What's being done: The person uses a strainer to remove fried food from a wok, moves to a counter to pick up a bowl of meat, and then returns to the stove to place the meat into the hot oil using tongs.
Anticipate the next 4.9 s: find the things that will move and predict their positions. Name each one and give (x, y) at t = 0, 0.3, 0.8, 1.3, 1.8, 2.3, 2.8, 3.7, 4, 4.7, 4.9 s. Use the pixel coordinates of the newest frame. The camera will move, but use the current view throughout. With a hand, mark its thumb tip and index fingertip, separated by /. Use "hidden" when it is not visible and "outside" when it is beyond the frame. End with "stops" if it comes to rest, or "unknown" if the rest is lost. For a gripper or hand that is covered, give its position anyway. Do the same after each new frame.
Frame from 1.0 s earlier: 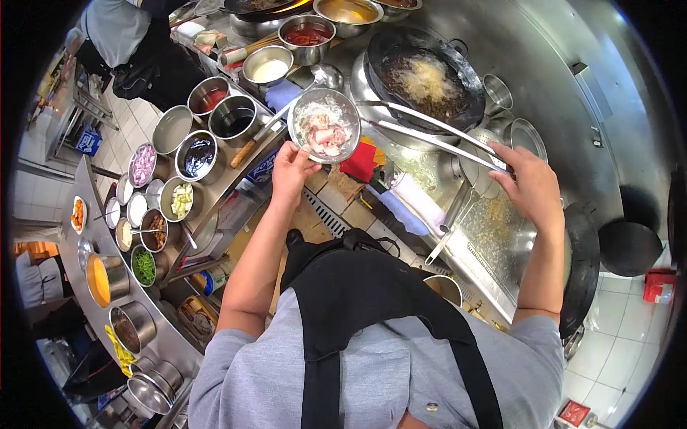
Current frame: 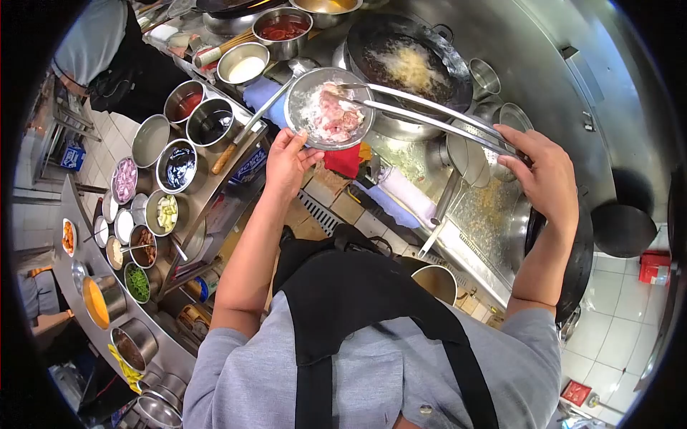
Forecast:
small steel bowl of floured meat: (330, 108) (325, 110) (312, 114) (309, 118) (312, 120) (286, 142) (268, 155) (306, 149) (318, 90) (286, 122) (259, 122)
long metal tongs: (427, 112) (425, 110) (417, 119) (439, 132) (419, 122) (477, 96) (490, 87) (425, 130) (425, 107) (433, 85) (451, 64)
floured meat piece: (331, 100) (325, 89) (311, 96) (354, 76) (391, 63) (422, 54) hidden hidden hidden hidden hidden
floured meat piece: hidden hidden hidden hidden hidden hidden hidden (305, 105) (328, 79) (384, 69) hidden
left hand: (303, 132)/(303, 136) (299, 135)/(299, 139) (291, 140)/(292, 145) (287, 149)/(288, 154) (290, 148)/(290, 153) (262, 168)/(262, 169) (253, 181)/(253, 180) (283, 173)/(280, 180) (296, 116)/(296, 120) (266, 144)/(266, 152) (240, 148)/(240, 154)
right hand: (508, 159)/(504, 129) (500, 161)/(497, 130) (496, 171)/(491, 138) (524, 181)/(519, 138) (511, 157)/(501, 122) (514, 143)/(519, 126) (519, 132)/(526, 121) (519, 185)/(514, 150) (506, 155)/(503, 126) (469, 111)/(474, 99) (487, 96)/(491, 84)

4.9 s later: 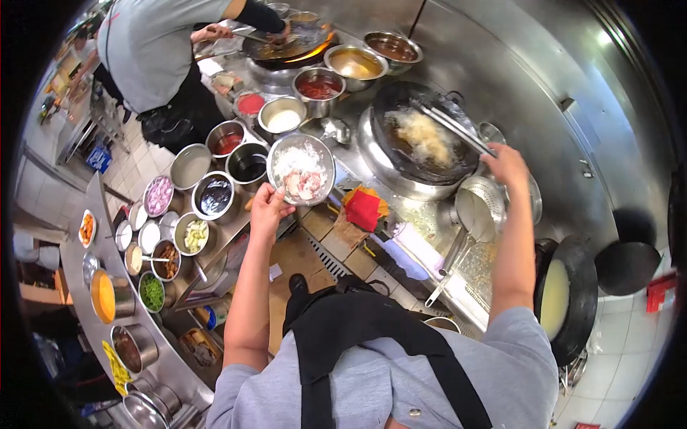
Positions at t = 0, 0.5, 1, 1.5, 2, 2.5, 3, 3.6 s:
small steel bowl of floured meat: (301, 169) (330, 166) (363, 156) (367, 161) (361, 159) (349, 163) (337, 158) (360, 172)
long metal tongs: (458, 131) (392, 190) (461, 150) (453, 181) (482, 157) (456, 152) (471, 139) (474, 159)
floured meat piece: hidden (329, 180) (399, 119) hidden hidden hidden hidden hidden
floured meat piece: hidden hidden hidden hidden (403, 119) (417, 138) hidden hidden
left hand: (282, 188)/(281, 194) (310, 188)/(304, 194) (343, 172)/(341, 176) (350, 175)/(345, 179) (344, 175)/(342, 179) (328, 177)/(325, 182) (319, 177)/(317, 181) (339, 185)/(335, 190)
right hand: (487, 156)/(491, 146) (448, 207)/(445, 186) (510, 191)/(511, 171) (500, 213)/(502, 191) (530, 200)/(530, 180) (483, 174)/(486, 166) (514, 174)/(517, 159) (508, 194)/(510, 179)

